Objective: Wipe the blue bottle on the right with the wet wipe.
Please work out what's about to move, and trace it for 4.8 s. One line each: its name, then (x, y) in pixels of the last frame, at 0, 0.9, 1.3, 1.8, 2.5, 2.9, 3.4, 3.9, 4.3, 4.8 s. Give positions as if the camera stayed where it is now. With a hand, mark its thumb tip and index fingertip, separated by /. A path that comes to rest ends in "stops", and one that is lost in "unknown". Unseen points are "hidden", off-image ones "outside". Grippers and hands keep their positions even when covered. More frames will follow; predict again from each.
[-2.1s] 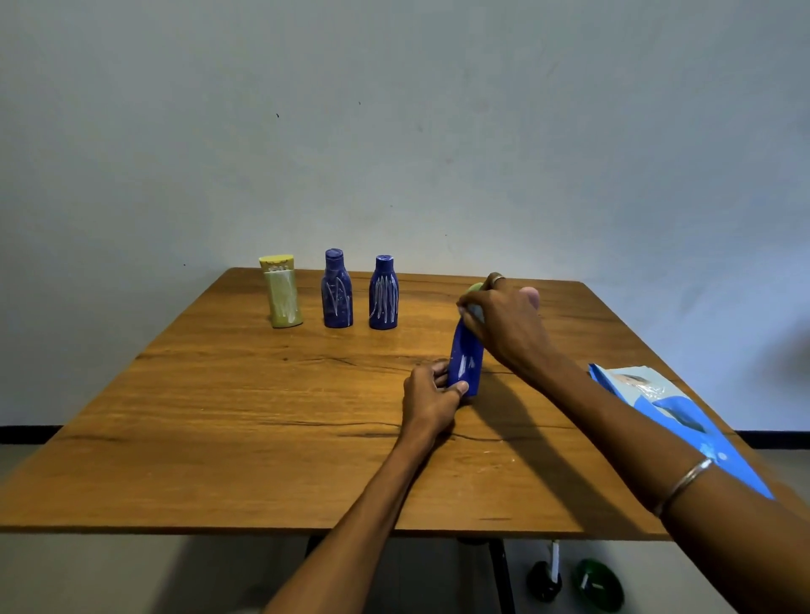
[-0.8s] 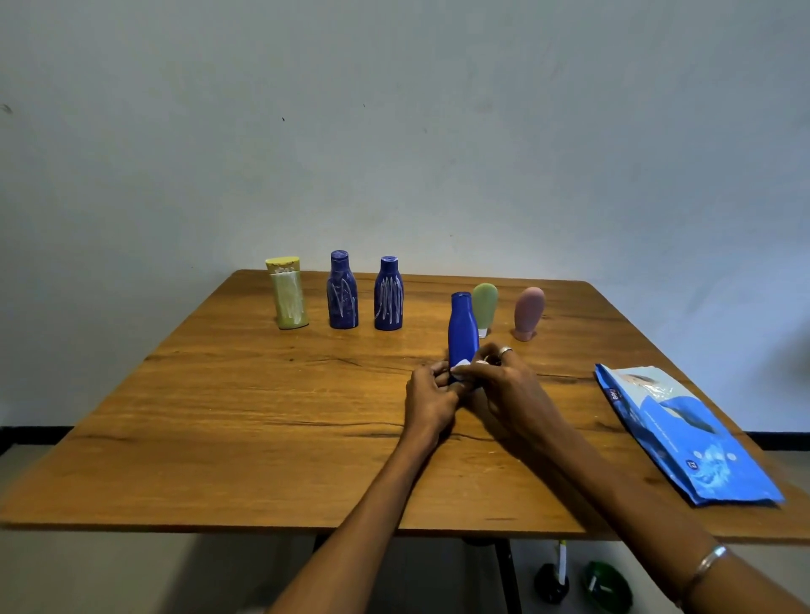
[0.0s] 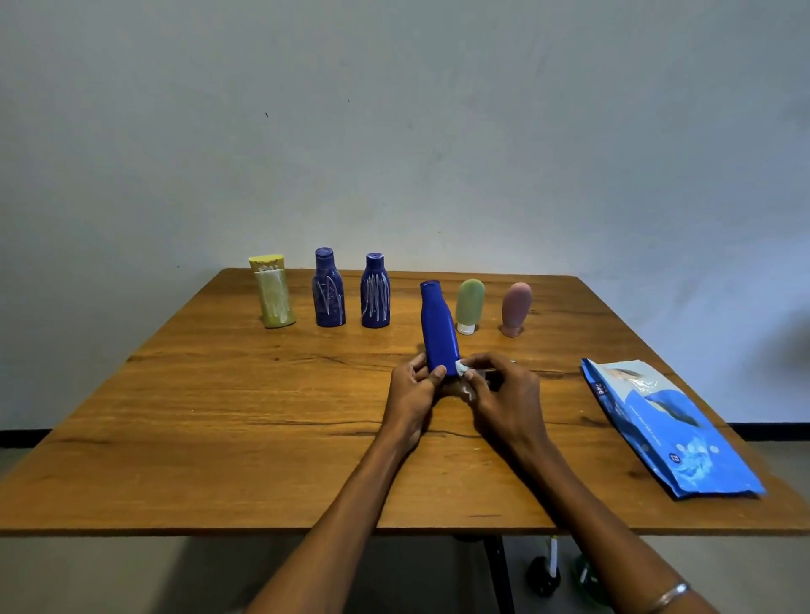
slim blue bottle: (438, 329) (437, 329) (440, 331) (440, 335) (448, 339) stops
white wet wipe: (462, 368) (454, 374) (459, 370) (463, 379) (472, 364) (467, 346) (475, 308) (472, 302) (463, 305) (457, 303)
left hand: (443, 372)/(439, 352) (430, 345)/(457, 353) (424, 350)/(456, 355) (426, 352)/(446, 349) (434, 357)/(452, 351) (434, 358)/(453, 351) (441, 358)/(461, 356) (442, 356)/(459, 348) (442, 354)/(456, 343) (439, 356)/(451, 345)
right hand: (467, 371)/(463, 359) (458, 380)/(458, 363) (464, 376)/(464, 361) (465, 377)/(464, 361) (468, 366)/(472, 346) (469, 348)/(468, 337) (469, 308)/(476, 297) (465, 301)/(472, 291) (460, 311)/(463, 292) (449, 307)/(445, 287)

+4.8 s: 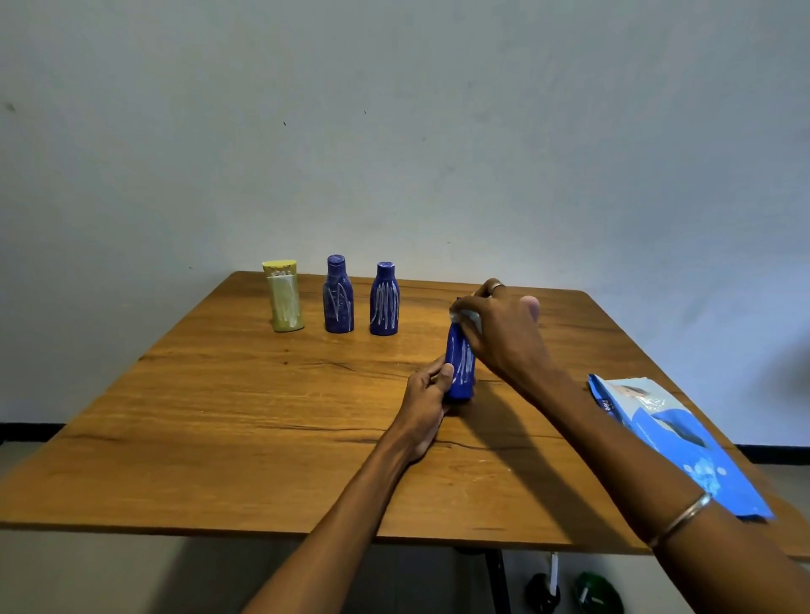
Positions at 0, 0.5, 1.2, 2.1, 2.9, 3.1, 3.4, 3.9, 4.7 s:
slim blue bottle: (461, 353) (456, 345) (454, 343) (452, 344) (460, 350) (458, 349) (455, 347) (459, 351) (445, 344)
white wet wipe: (466, 315) (445, 343) (445, 372) (460, 383) (467, 324) (473, 308) (472, 305) (479, 308) (463, 364)
left hand: (447, 366)/(459, 356) (441, 365)/(459, 356) (433, 362)/(458, 365) (441, 369)/(457, 373) (459, 385)/(462, 358) (455, 380)/(452, 357) (451, 380)/(447, 353) stops
right hand: (458, 318)/(455, 299) (451, 365)/(443, 342) (454, 385)/(444, 365) (459, 397)/(455, 378) (456, 332)/(454, 310) (470, 303)/(470, 289) (469, 300)/(464, 287) (480, 305)/(472, 290) (471, 374)/(463, 359)

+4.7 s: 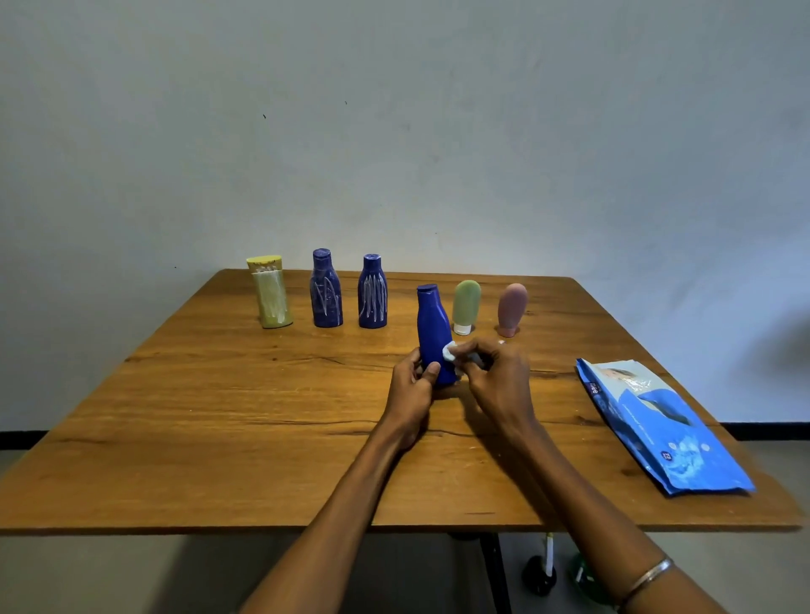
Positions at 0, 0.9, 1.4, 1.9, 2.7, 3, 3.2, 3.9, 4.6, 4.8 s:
slim blue bottle: (434, 334) (432, 326) (424, 330) (415, 327) (423, 333) (431, 338) (428, 335) (423, 338) (431, 338) (431, 338)
white wet wipe: (452, 353) (435, 391) (442, 386) (437, 390) (423, 380) (437, 329) (426, 364) (444, 380) (451, 388) (454, 389)
left hand: (435, 366)/(441, 346) (432, 356)/(440, 341) (421, 361)/(420, 339) (439, 338)/(428, 351) (407, 346)/(443, 354) (412, 348)/(441, 347) (411, 355)/(440, 355) (411, 349)/(434, 353) (427, 356)/(435, 346) (431, 360)/(434, 345)
right hand: (460, 362)/(451, 348) (436, 384)/(439, 373) (446, 376)/(449, 366) (440, 381)/(442, 373) (429, 388)/(426, 361) (443, 339)/(440, 315) (429, 383)/(423, 355) (446, 386)/(438, 367) (445, 389)/(452, 369) (453, 387)/(456, 368)

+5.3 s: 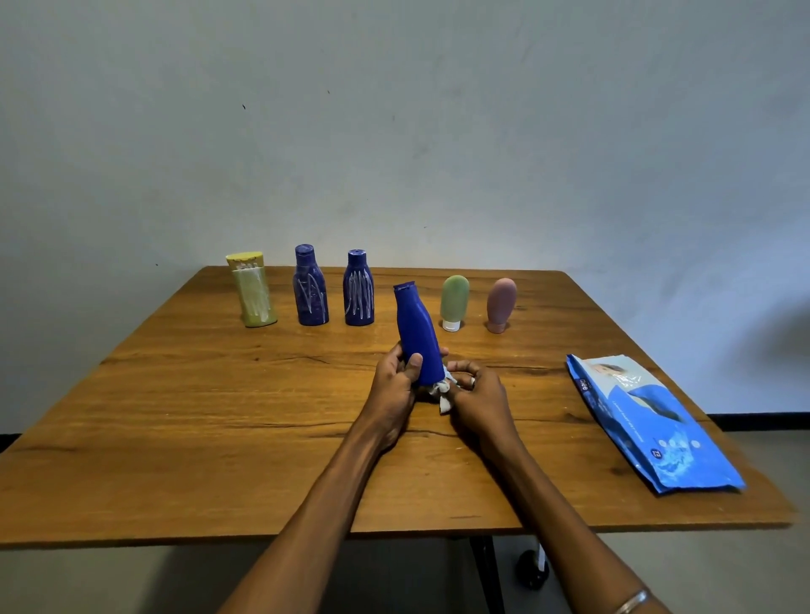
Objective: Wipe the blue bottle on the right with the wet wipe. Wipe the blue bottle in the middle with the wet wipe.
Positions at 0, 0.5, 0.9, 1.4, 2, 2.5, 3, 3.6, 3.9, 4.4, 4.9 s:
slim blue bottle: (418, 334) (417, 331) (420, 335) (433, 346) (434, 348) (439, 349) (425, 341) (421, 328) (415, 314) (410, 296) (408, 293)
white wet wipe: (443, 390) (436, 391) (449, 376) (454, 308) (452, 303) (458, 295) (453, 354) (446, 381) (448, 366) (450, 341) (449, 341)
left hand: (418, 355)/(423, 339) (419, 354)/(423, 339) (421, 361)/(425, 341) (432, 368)/(434, 340) (433, 369)/(432, 340) (432, 369)/(436, 343) (426, 364)/(431, 341) (416, 351)/(413, 331) (411, 336)/(403, 315) (402, 324)/(399, 300) (399, 324)/(391, 297)
right hand: (440, 384)/(443, 365) (435, 386)/(432, 380) (447, 376)/(448, 355) (456, 306)/(461, 280) (459, 296)/(443, 280) (469, 293)/(449, 285) (458, 365)/(448, 341) (445, 387)/(445, 373) (448, 370)/(449, 356) (456, 343)/(453, 328) (454, 342)/(454, 327)

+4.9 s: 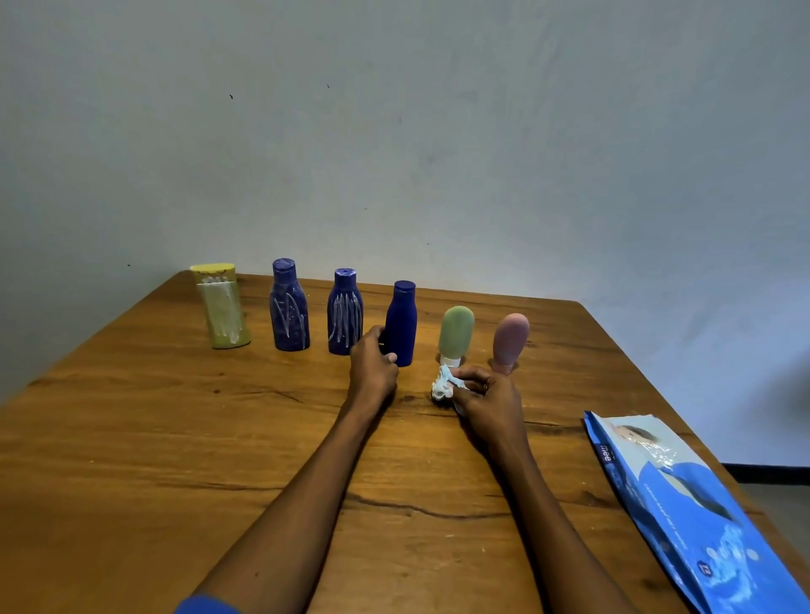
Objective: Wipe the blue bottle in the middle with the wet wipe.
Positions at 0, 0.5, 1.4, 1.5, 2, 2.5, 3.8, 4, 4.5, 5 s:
blue bottle with white streaks: (344, 313) (344, 313) (344, 313) (344, 312) (342, 320) (359, 344) (374, 350) (381, 361) stops
white wet wipe: (445, 384) (441, 385) (383, 382) (381, 380) (391, 370) (400, 396) (393, 405) (412, 388) (405, 392) (404, 396)
left hand: (390, 356)/(382, 323) (366, 377)/(364, 352) (344, 357)/(323, 319) (345, 354)/(324, 316) (348, 359)/(332, 333) (362, 393)/(347, 356) (371, 397)/(367, 370) (378, 408)/(375, 371) stops
right hand: (452, 385)/(452, 366) (445, 390)/(448, 368) (394, 380)/(381, 359) (392, 380)/(377, 360) (395, 364)/(391, 358) (395, 396)/(399, 373) (380, 401)/(384, 389) (404, 383)/(410, 370) (405, 387)/(408, 370) (396, 394)/(404, 382)

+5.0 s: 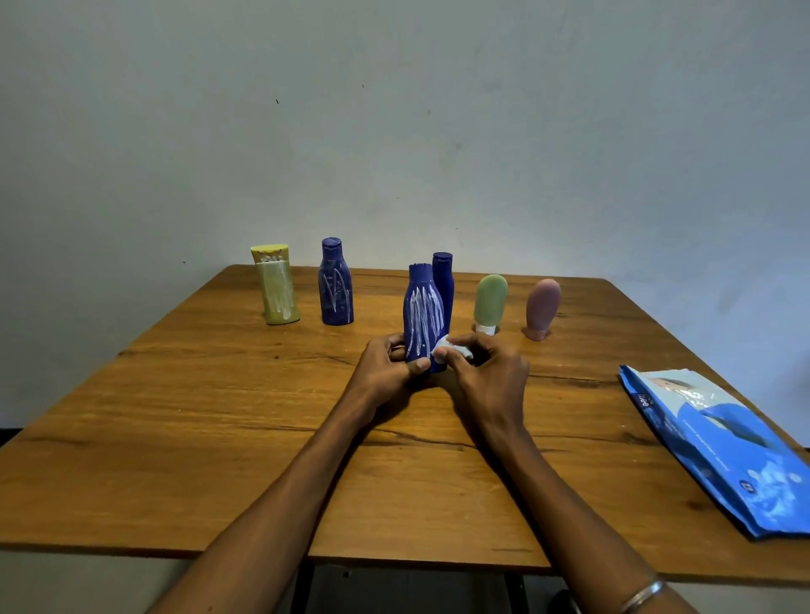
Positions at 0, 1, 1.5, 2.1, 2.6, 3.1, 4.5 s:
blue bottle with white streaks: (423, 318) (433, 330) (434, 329) (435, 328) (435, 324) (441, 331) (424, 323)
white wet wipe: (449, 348) (457, 320) (459, 315) (463, 296) (447, 269) (446, 282) (424, 312)
right hand: (442, 346)/(448, 336) (453, 323)/(460, 309) (448, 316)/(456, 303) (450, 296)/(458, 284) (439, 273)/(431, 257) (442, 288)/(426, 274) (429, 329)/(422, 309)

